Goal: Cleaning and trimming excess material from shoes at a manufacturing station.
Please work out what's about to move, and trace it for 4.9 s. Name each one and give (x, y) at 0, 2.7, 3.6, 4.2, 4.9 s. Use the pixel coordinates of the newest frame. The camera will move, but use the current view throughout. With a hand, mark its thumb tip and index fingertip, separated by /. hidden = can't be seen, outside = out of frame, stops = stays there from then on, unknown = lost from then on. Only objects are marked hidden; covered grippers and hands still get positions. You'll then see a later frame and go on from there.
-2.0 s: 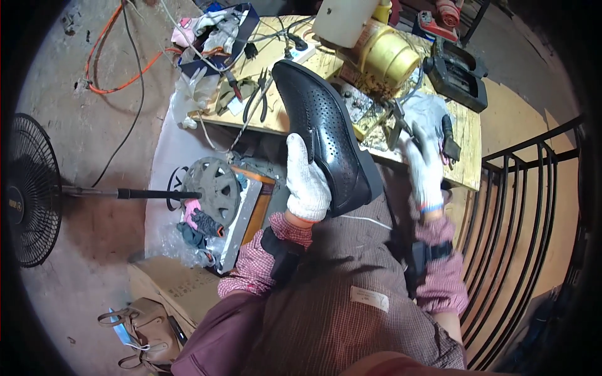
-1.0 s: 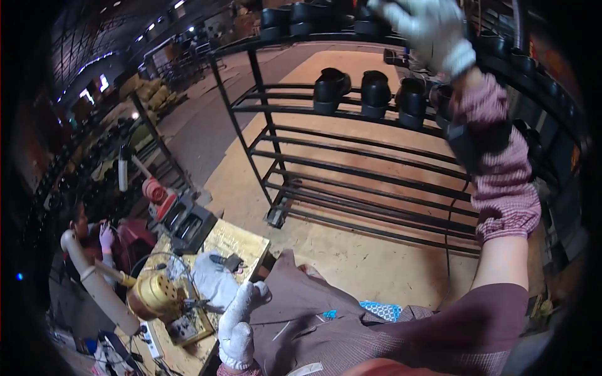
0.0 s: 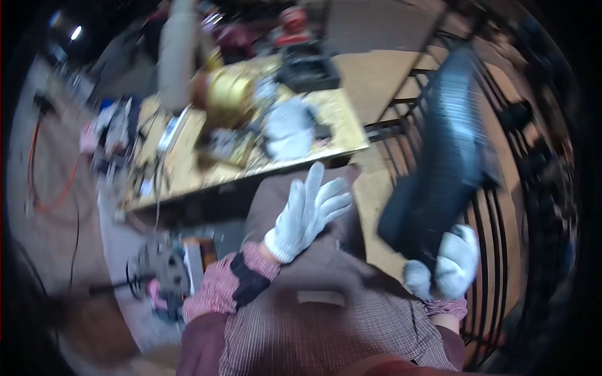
black leather shoe: (444, 160) (280, 206) (292, 177) (306, 187) (251, 215)
small dark abrasive pad: (323, 132) (288, 167) (292, 188) (294, 200) (277, 217)
left hand: (294, 183)/(330, 171) (264, 195)/(286, 198) (271, 179)/(295, 168) (267, 187)/(308, 181) (208, 223)/(242, 205)
right hand: (405, 264)/(423, 247) (311, 184)/(305, 171) (303, 178)/(296, 170) (312, 217)/(311, 211) (263, 215)/(262, 206)

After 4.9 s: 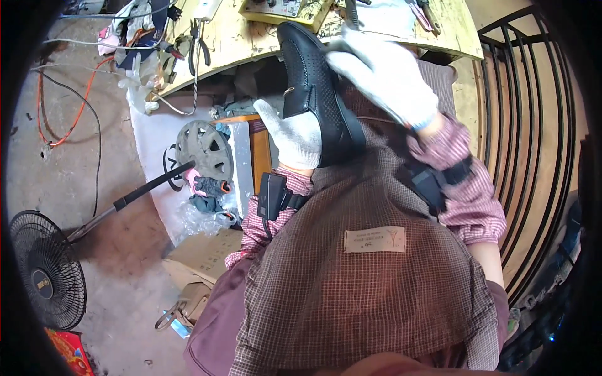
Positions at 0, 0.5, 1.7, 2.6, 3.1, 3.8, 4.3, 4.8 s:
black leather shoe: (318, 96) (326, 89) (315, 96) (307, 96) (259, 45) (312, 64) (314, 72) (305, 71)
metal air gun with blue hose: (351, 8) (351, 8) (351, 8) (351, 8) outside outside (374, 38) (396, 142)
small dark abrasive pad: (358, 111) (337, 123) hidden outside (436, 15) stops
left hand: (257, 103)/(307, 81) (285, 91)/(322, 79) (270, 99)/(301, 83) (258, 105)/(286, 90) (213, 71)/(234, 45) (262, 78)/(304, 65) (253, 79)/(304, 61) (242, 76)/(278, 59)
right hand: (338, 103)/(338, 89) (347, 136)/(344, 122) (359, 151)/(348, 140) (449, 16)/(448, 9) (358, 28)/(368, 8) (342, 32)/(328, 20) (362, 64)/(358, 50) (384, 158)/(382, 146)

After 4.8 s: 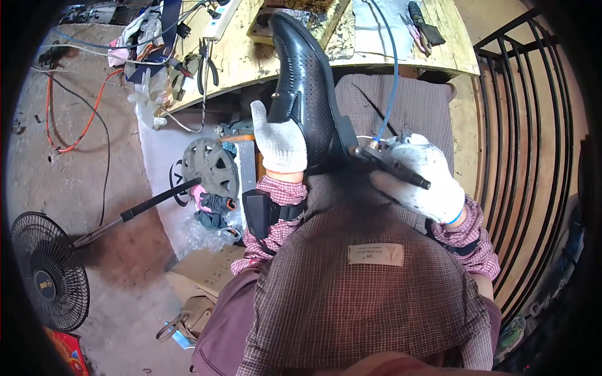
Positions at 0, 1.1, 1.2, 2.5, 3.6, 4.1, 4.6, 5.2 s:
black leather shoe: (309, 96) (314, 117) (316, 117) (319, 115) (242, 55) (345, 36) hidden hidden
metal air gun with blue hose: (393, 166) (410, 112) (404, 114) (441, 118) (354, 20) stops
left hand: (250, 101)/(283, 84) (340, 158)/(331, 143) (343, 159)/(334, 146) (320, 163)/(320, 143) (201, 85)/(229, 72) (309, 82)/(342, 60) (468, 64)/(528, 92) (480, 141)/(500, 123)
right hand: (383, 180)/(381, 169) (406, 127)/(403, 99) (403, 132)/(399, 103) (433, 138)/(432, 129) (397, 125)/(397, 94) (369, 165)/(372, 155) unknown

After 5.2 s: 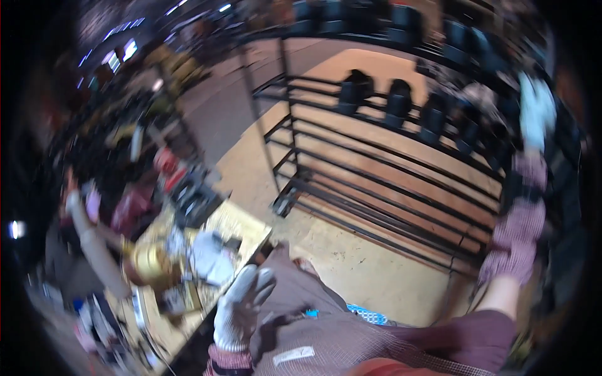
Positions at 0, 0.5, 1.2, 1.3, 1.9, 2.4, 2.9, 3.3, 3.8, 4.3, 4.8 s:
black leather shoe: (531, 80) (208, 317) (152, 311) (149, 313) (177, 322) (157, 318) (223, 331) (226, 316) (227, 313) stops
small dark abrasive pad: (232, 244) (232, 244) (232, 244) (232, 244) (232, 244) (232, 244) (235, 242) (238, 247) (227, 301) (237, 318) (225, 301)
left hand: (225, 296)/(253, 267) (198, 331)/(214, 303) (136, 321)/(148, 307) (132, 323)/(143, 308) (177, 327)/(182, 308) (151, 318)/(155, 299) (208, 335)/(230, 324) (204, 347)/(222, 336) (213, 325)/(228, 306) (216, 329)/(231, 310) (211, 333)/(232, 310)
right hand: (523, 85)/(530, 78) (264, 328)/(243, 315) (287, 283)/(277, 271) (283, 283)/(271, 269) (278, 290)/(267, 281) (282, 281)/(276, 272) (250, 242)/(236, 231) (243, 251)/(236, 245) (240, 310)/(239, 310) (252, 320)/(243, 317) (246, 312)/(240, 308)

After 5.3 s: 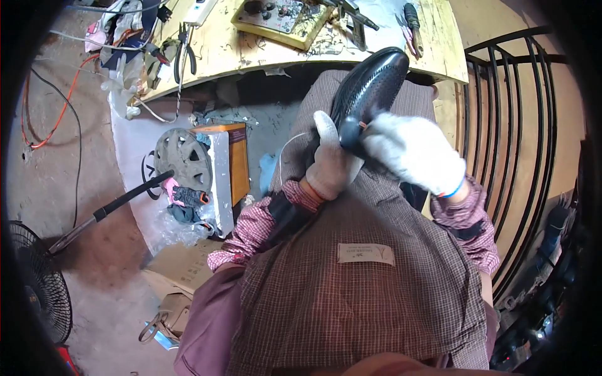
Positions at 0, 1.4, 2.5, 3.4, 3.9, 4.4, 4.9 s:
black leather shoe: (367, 102) (249, 86) (295, 102) (277, 79) (297, 84) (299, 89) (267, 77)
metal air gun with blue hose: (357, 17) (367, 13) (415, 117) (427, 78) (356, 23) (374, 93) (377, 169)
left hand: (315, 112)/(373, 114) (258, 132)/(257, 116) (305, 154)/(310, 143) (232, 99)/(260, 85) (295, 110)/(300, 90) (289, 104)/(295, 84) (216, 69)/(242, 48)
right hand: (371, 146)/(367, 127) (359, 27)/(360, 22) (391, 133)/(389, 120) (404, 95)/(402, 73) (342, 52)/(333, 37) (357, 108)/(359, 98) (362, 172)/(359, 154)

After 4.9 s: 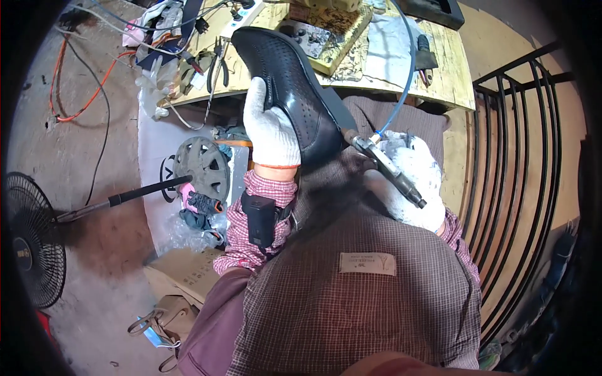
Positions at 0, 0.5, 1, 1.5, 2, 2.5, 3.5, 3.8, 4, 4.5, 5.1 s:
black leather shoe: (293, 96) (284, 82) (282, 57) (295, 85) hidden hidden hidden hidden hidden hidden hidden
metal air gun with blue hose: (386, 168) (361, 155) (370, 48) hidden hidden hidden (376, 60) (376, 60) (376, 60) (376, 60) hidden
black metal wheeled shoe rack: (522, 179) (522, 179) (522, 179) (522, 179) (522, 179) (522, 179) (559, 249) (562, 247) (563, 258) (572, 253) (572, 253)
left hand: (251, 81)/(275, 67) (225, 76)/(242, 55) (226, 67)/(251, 57) (263, 80)/(295, 69) unknown
right hand: (373, 183)/(371, 164) (355, 156)/(352, 138) (386, 70)/(386, 51) (355, 170)/(337, 150) unknown

